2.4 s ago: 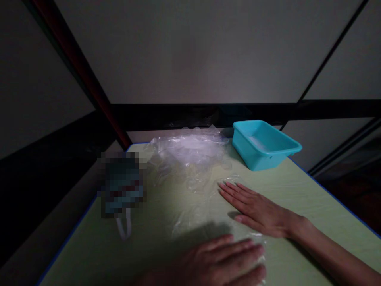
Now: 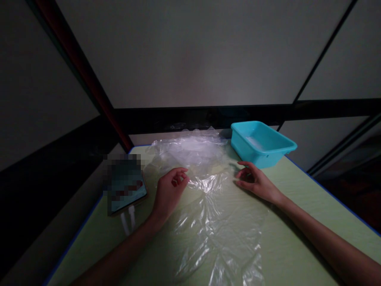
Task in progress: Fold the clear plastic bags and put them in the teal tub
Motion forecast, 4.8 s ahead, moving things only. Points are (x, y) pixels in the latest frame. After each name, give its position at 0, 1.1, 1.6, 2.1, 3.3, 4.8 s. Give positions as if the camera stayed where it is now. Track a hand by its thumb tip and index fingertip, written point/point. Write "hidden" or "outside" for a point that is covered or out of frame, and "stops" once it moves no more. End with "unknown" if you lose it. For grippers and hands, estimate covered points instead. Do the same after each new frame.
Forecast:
clear plastic bag: (215, 226) (191, 141) (228, 200) (227, 223) (221, 223) (218, 211)
left hand: (189, 178)/(189, 173) (149, 112)/(146, 117) (202, 258)/(200, 275) outside (206, 195)/(204, 176) (240, 281)/(252, 255)
right hand: (237, 180)/(237, 165) (230, 116)/(235, 119) (263, 203)/(252, 202) (278, 189)/(256, 191) (240, 199)/(234, 177) (246, 215)/(232, 198)

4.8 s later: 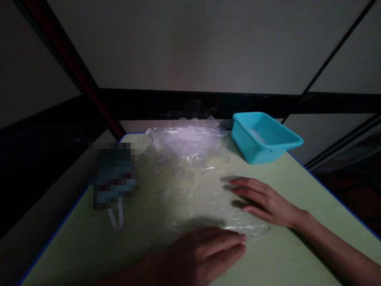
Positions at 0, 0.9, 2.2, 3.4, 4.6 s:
clear plastic bag: (213, 208) (213, 207) (219, 204) (218, 204) (208, 225)
left hand: (233, 283)/(247, 255) (208, 230)/(217, 207) (212, 247)/(224, 207) (207, 243)/(220, 204) (180, 183)/(182, 177)
right hand: (242, 212)/(229, 193) (233, 227)/(231, 228) (251, 207)/(247, 208) (254, 200)/(253, 205) (220, 252)/(202, 212)

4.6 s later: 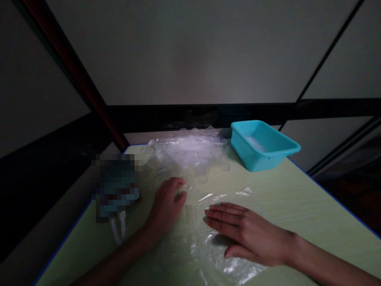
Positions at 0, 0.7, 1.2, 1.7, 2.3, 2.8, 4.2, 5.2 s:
clear plastic bag: (211, 237) (215, 241) (217, 242) (218, 243) (219, 240) (220, 240) (213, 245) (213, 232)
left hand: (182, 193)/(185, 187) (189, 207)/(195, 204) (197, 215)/(203, 204) (204, 233)/(213, 204) (207, 234)/(214, 199) (205, 227)/(208, 191) (197, 208)/(202, 189) unknown
right hand: (224, 265)/(204, 222) (220, 234)/(210, 210) (219, 230)/(210, 197) (219, 231)/(211, 196) (226, 233)/(214, 191) unknown

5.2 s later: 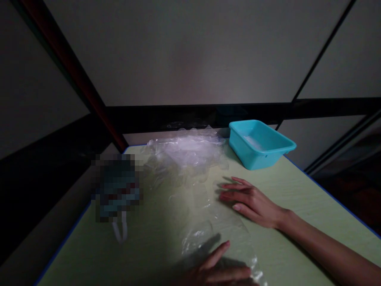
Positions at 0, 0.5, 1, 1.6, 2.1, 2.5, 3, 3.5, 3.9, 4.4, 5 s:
clear plastic bag: (213, 229) (215, 231) (221, 237) (218, 238) (217, 238) (219, 242) (223, 214) (218, 205) (215, 205) stops
right hand: (232, 209)/(219, 199) (236, 204)/(220, 199) (241, 206)/(250, 225) outside outside (244, 267)/(251, 265) (244, 192)/(241, 203) (242, 212)/(243, 213) (234, 196)/(239, 204) (233, 200)/(230, 178) (235, 199)/(229, 188)

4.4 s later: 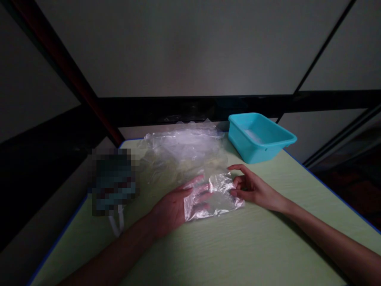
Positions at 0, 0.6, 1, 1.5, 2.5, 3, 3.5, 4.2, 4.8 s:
clear plastic bag: (213, 197) (211, 198) (209, 198) (209, 198) (207, 198) (212, 206) (213, 202) (212, 206) (213, 208)
left hand: (195, 187)/(203, 177) (189, 193)/(188, 165) (212, 237)/(214, 201) (217, 246)/(219, 205) (212, 249)/(221, 207) (212, 250)/(227, 228) (227, 249)/(243, 234) (232, 253)/(245, 236) (189, 238)/(194, 229)
right hand: (231, 194)/(229, 172) (233, 193)/(227, 181) (225, 252)/(213, 196) (227, 250)/(216, 199) (230, 235)/(214, 194) (235, 200)/(222, 180) (202, 243)/(178, 216) (202, 212)/(182, 188) (237, 225)/(235, 223)

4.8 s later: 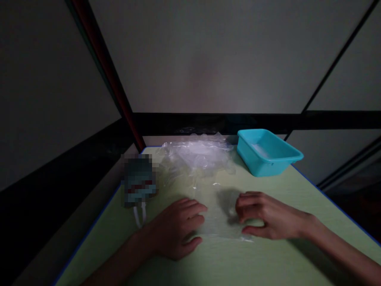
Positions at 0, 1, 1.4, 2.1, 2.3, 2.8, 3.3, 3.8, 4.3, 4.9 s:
clear plastic bag: (221, 213) (217, 212) (218, 211) (223, 215) (224, 237) (218, 234) (206, 222) (219, 220) stops
left hand: (199, 238)/(203, 230) (195, 239)/(198, 233) (197, 239)/(198, 232) (196, 226)/(201, 230) (199, 226)/(195, 232) (198, 207)/(191, 212) (215, 187)/(211, 190) (218, 181)/(224, 175) (223, 218)/(220, 192) (214, 224)/(213, 193)
right hand: (242, 231)/(242, 229) (246, 236)/(248, 245) (244, 230)/(248, 237) (247, 211)/(249, 219) (245, 207)/(250, 216) (234, 205)/(239, 210) (231, 233)/(234, 238) (246, 206)/(241, 195) (224, 217)/(220, 188) (224, 217)/(221, 190)

